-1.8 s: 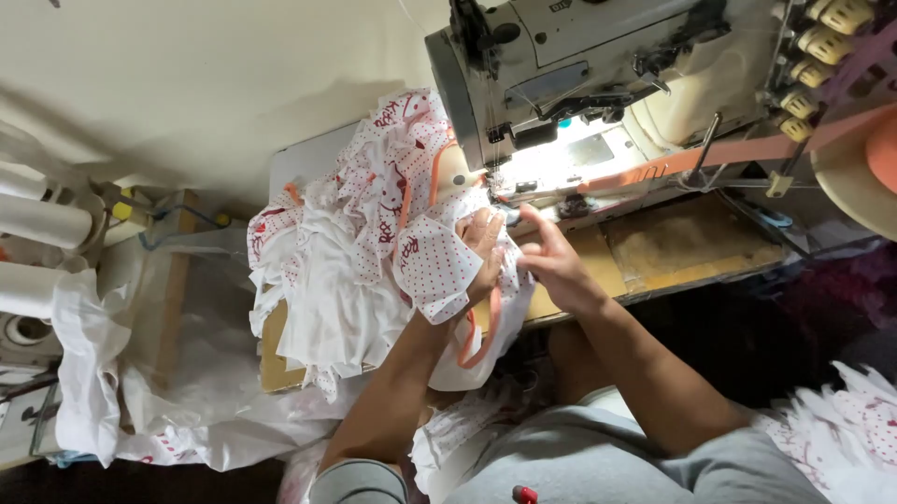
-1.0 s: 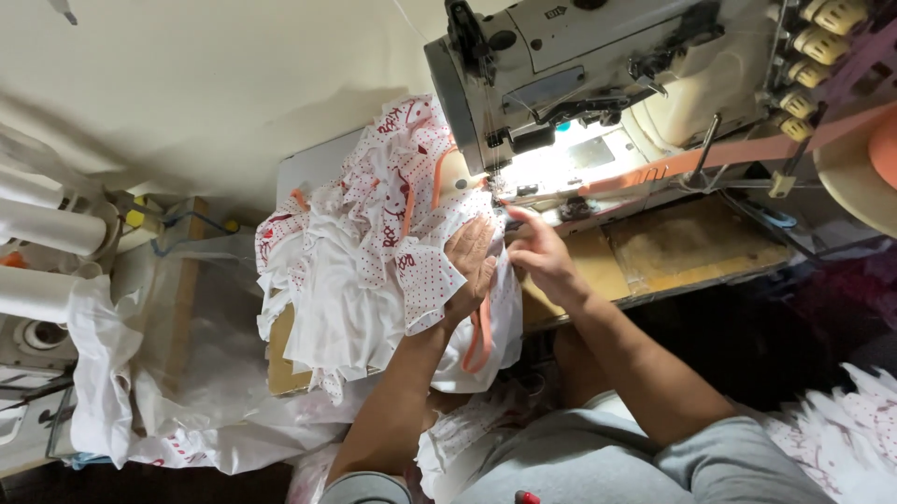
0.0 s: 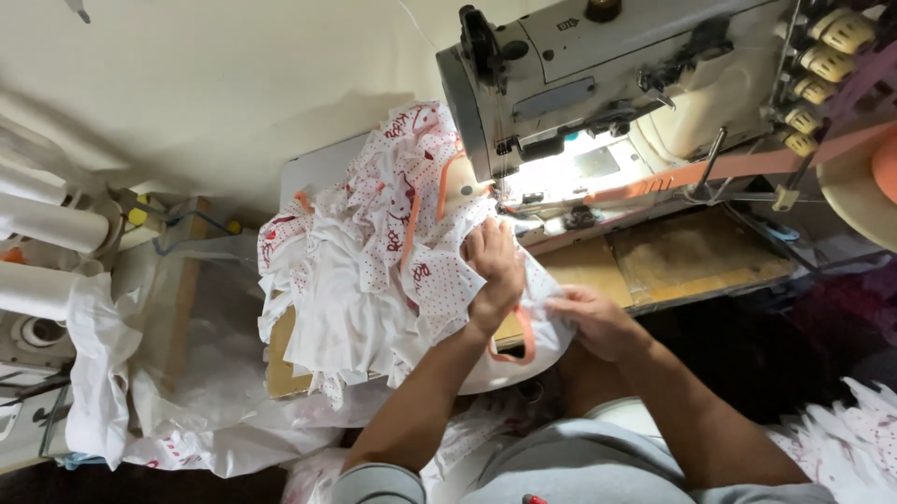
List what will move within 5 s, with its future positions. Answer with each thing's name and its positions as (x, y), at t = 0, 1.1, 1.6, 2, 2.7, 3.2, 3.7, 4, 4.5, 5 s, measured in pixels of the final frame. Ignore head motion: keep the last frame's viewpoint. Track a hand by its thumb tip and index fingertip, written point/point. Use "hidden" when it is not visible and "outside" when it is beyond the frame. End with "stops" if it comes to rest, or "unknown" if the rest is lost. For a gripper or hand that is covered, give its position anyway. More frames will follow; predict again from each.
white garment piece with red dotted print: (469, 287) (487, 276) (474, 268) (449, 248) (400, 153) stops
white garment piece with red dotted print: (343, 301) (343, 301) (343, 301) (343, 301) (343, 301) (323, 304) (396, 489) (277, 421) (353, 372) (395, 309)
left hand: (517, 251)/(508, 227) (472, 204)/(464, 172) (486, 319)/(496, 313) (431, 219)/(451, 201) (333, 118)/(330, 73) (364, 296)/(357, 279) (411, 390)/(414, 375) (281, 261)/(275, 250) (423, 301)/(432, 297) (461, 235)/(481, 226)
right hand: (542, 302)/(537, 302) (527, 283)/(527, 291) (543, 276)/(537, 251) (520, 231)/(515, 236) (541, 285)/(532, 279) (538, 285)/(527, 281) (515, 407)/(481, 444) (501, 359)/(482, 336) (487, 364)/(483, 361) (519, 290)/(517, 294)

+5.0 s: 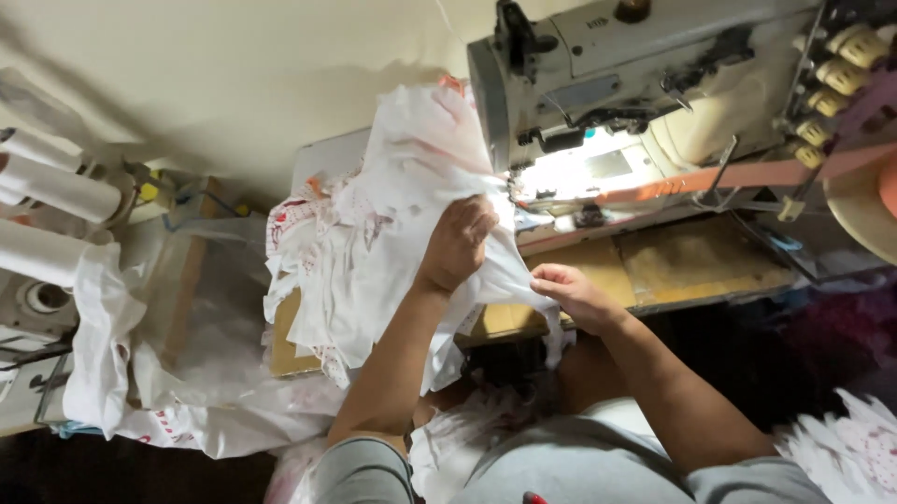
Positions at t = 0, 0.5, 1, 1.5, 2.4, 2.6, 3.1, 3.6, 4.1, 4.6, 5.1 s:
white garment piece with red dotted print: (428, 280) (445, 277) (491, 238) (511, 242) (511, 257) (511, 252) (523, 263) (493, 248) (460, 200) (467, 166) (478, 276)
left hand: (479, 225)/(499, 218) (523, 244)/(519, 215) (456, 282)/(459, 277) (503, 275)/(520, 271) (492, 328)/(508, 334) (488, 328)/(508, 335) (519, 325)/(528, 304) (466, 257)/(469, 245) (508, 230)/(505, 214) (476, 175)/(481, 156) (509, 318)/(509, 315)
right hand: (532, 283)/(529, 287) (555, 294)/(554, 298) (551, 291)/(548, 295) (560, 299)/(560, 308) (644, 263)/(637, 267) (558, 290)/(546, 283) (560, 244)/(551, 241) (544, 259)/(539, 269) (537, 256)/(531, 234) (531, 237)/(521, 217) (524, 273)/(504, 273)

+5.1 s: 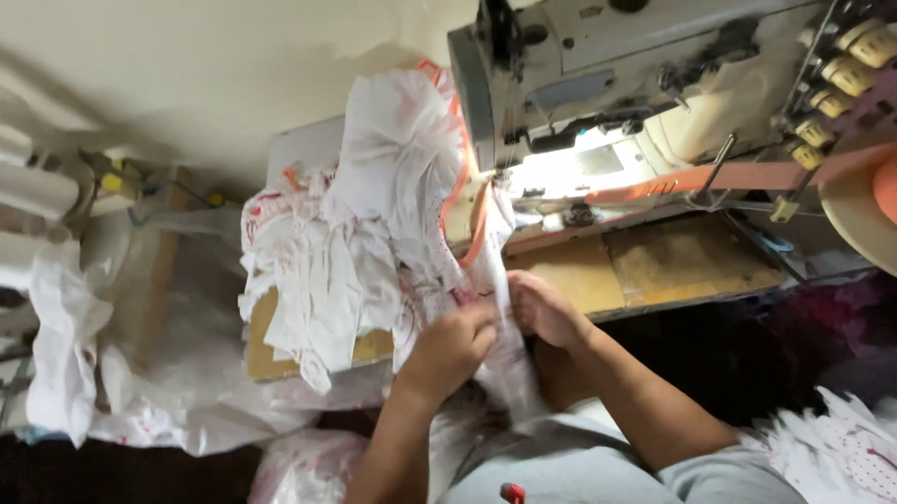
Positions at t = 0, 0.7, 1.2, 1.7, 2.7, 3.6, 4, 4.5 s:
white garment piece with red dotted print: (469, 287) (435, 294) (430, 289) (472, 275) (498, 271) (489, 261) (485, 250) (462, 222)
left hand: (500, 328)/(501, 323) (459, 341)/(466, 321) (436, 276)/(435, 275) (506, 242)/(504, 223) (495, 236)/(485, 205) (474, 322)/(485, 314) (450, 272)/(468, 267) (436, 221)/(425, 188)
right hand: (517, 279)/(496, 278) (449, 276)/(419, 245) (465, 329)/(472, 323) (546, 296)/(538, 297) (549, 306)/(548, 316) (523, 269)/(539, 267) (538, 256)/(529, 236) (540, 287)/(524, 265)

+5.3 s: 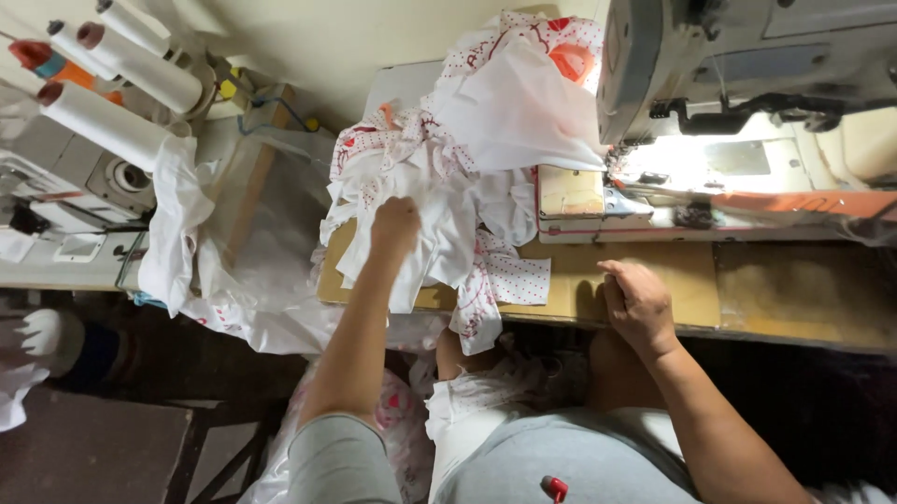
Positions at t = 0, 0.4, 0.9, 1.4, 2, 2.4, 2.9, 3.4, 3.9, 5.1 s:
white garment piece with red dotted print: (413, 231) (496, 311) (446, 290) (474, 293) (526, 252) (523, 248) (513, 250) (535, 238) (585, 223) (594, 255)
left hand: (411, 218)/(414, 227) (498, 347)/(501, 346) (373, 211)/(371, 210) (496, 258)/(512, 246) (592, 158)/(603, 146) (576, 188)/(596, 185) (600, 223)/(613, 192) (559, 254)/(570, 234) (554, 164)/(551, 124) (567, 320)/(581, 310)
right hand: (608, 275)/(596, 268) (513, 304)/(522, 249) (614, 323)/(589, 286) (554, 353)/(546, 336) (594, 298)/(587, 283) (610, 286)/(610, 294) (633, 297)/(625, 301) (629, 286)/(622, 294) (619, 253)/(617, 261) (617, 239)/(612, 248)

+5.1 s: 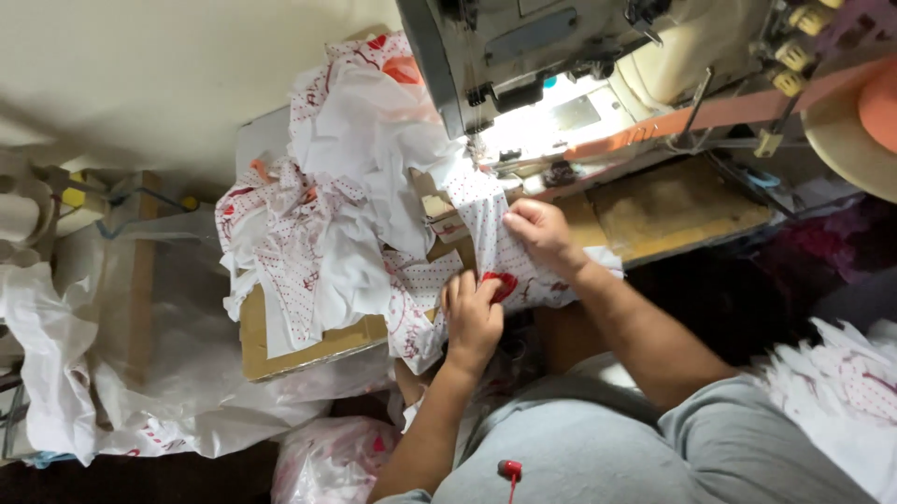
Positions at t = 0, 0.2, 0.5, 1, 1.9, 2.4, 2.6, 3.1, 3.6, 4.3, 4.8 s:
white garment piece with red dotted print: (491, 238) (483, 243) (470, 240) (453, 209) (444, 212) (445, 214) (452, 205) (421, 154) (429, 249) (407, 249) (402, 247)
left hand: (491, 306)/(499, 291) (462, 302)/(471, 279) (442, 216)/(445, 200) (437, 271)/(441, 265) (520, 282)/(511, 226) (510, 280)/(498, 231) (493, 257)/(481, 215) (444, 165)/(435, 148) (443, 281)/(444, 266) (476, 310)/(487, 314) (429, 283)/(430, 257)
right hand: (504, 217)/(503, 226) (511, 231)/(510, 241) (506, 224)/(507, 231) (510, 236)/(517, 223) (533, 251)/(529, 223) (529, 259)/(543, 248) (538, 263)/(539, 233) (499, 204)/(489, 188) (529, 235)/(511, 227) (484, 246)/(453, 220) (443, 301)/(443, 284)

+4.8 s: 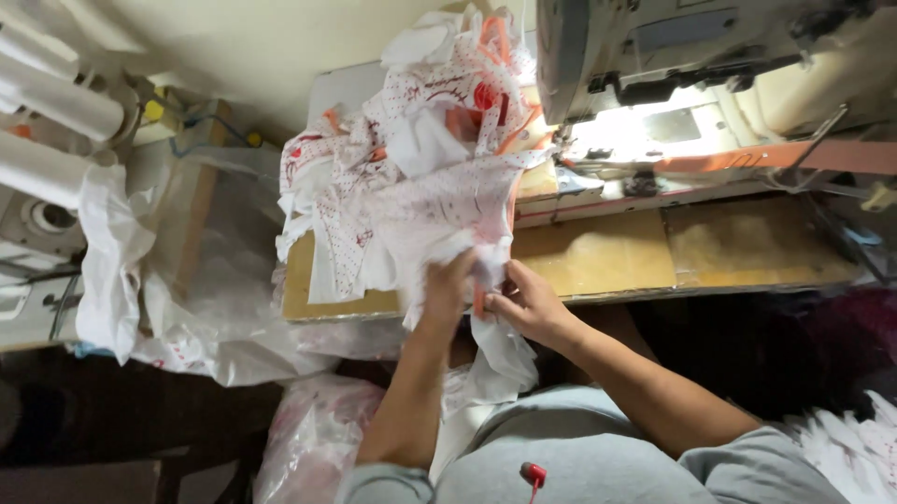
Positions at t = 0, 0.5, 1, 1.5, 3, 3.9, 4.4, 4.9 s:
white garment piece with red dotted print: (455, 231) (484, 204) (512, 197) (538, 194) (494, 147) (438, 120) stops
stack of white and red fabric pieces: (339, 217) (339, 217) (339, 217) (339, 217) (339, 217) (356, 226) (383, 267) (381, 198)
left hand: (472, 273)/(479, 247) (545, 213)/(545, 177) (544, 231)/(538, 220) (517, 154)/(517, 121) (502, 154)/(510, 145) (376, 267)/(376, 266) (429, 285)/(423, 274) (418, 222)/(410, 213)
right hand: (491, 294)/(493, 277) (603, 252)/(594, 256) (600, 240)/(595, 244) (571, 247)/(566, 253) (573, 188)/(565, 188) (441, 220)/(436, 179) (416, 229)/(407, 208) (448, 106)/(442, 117)

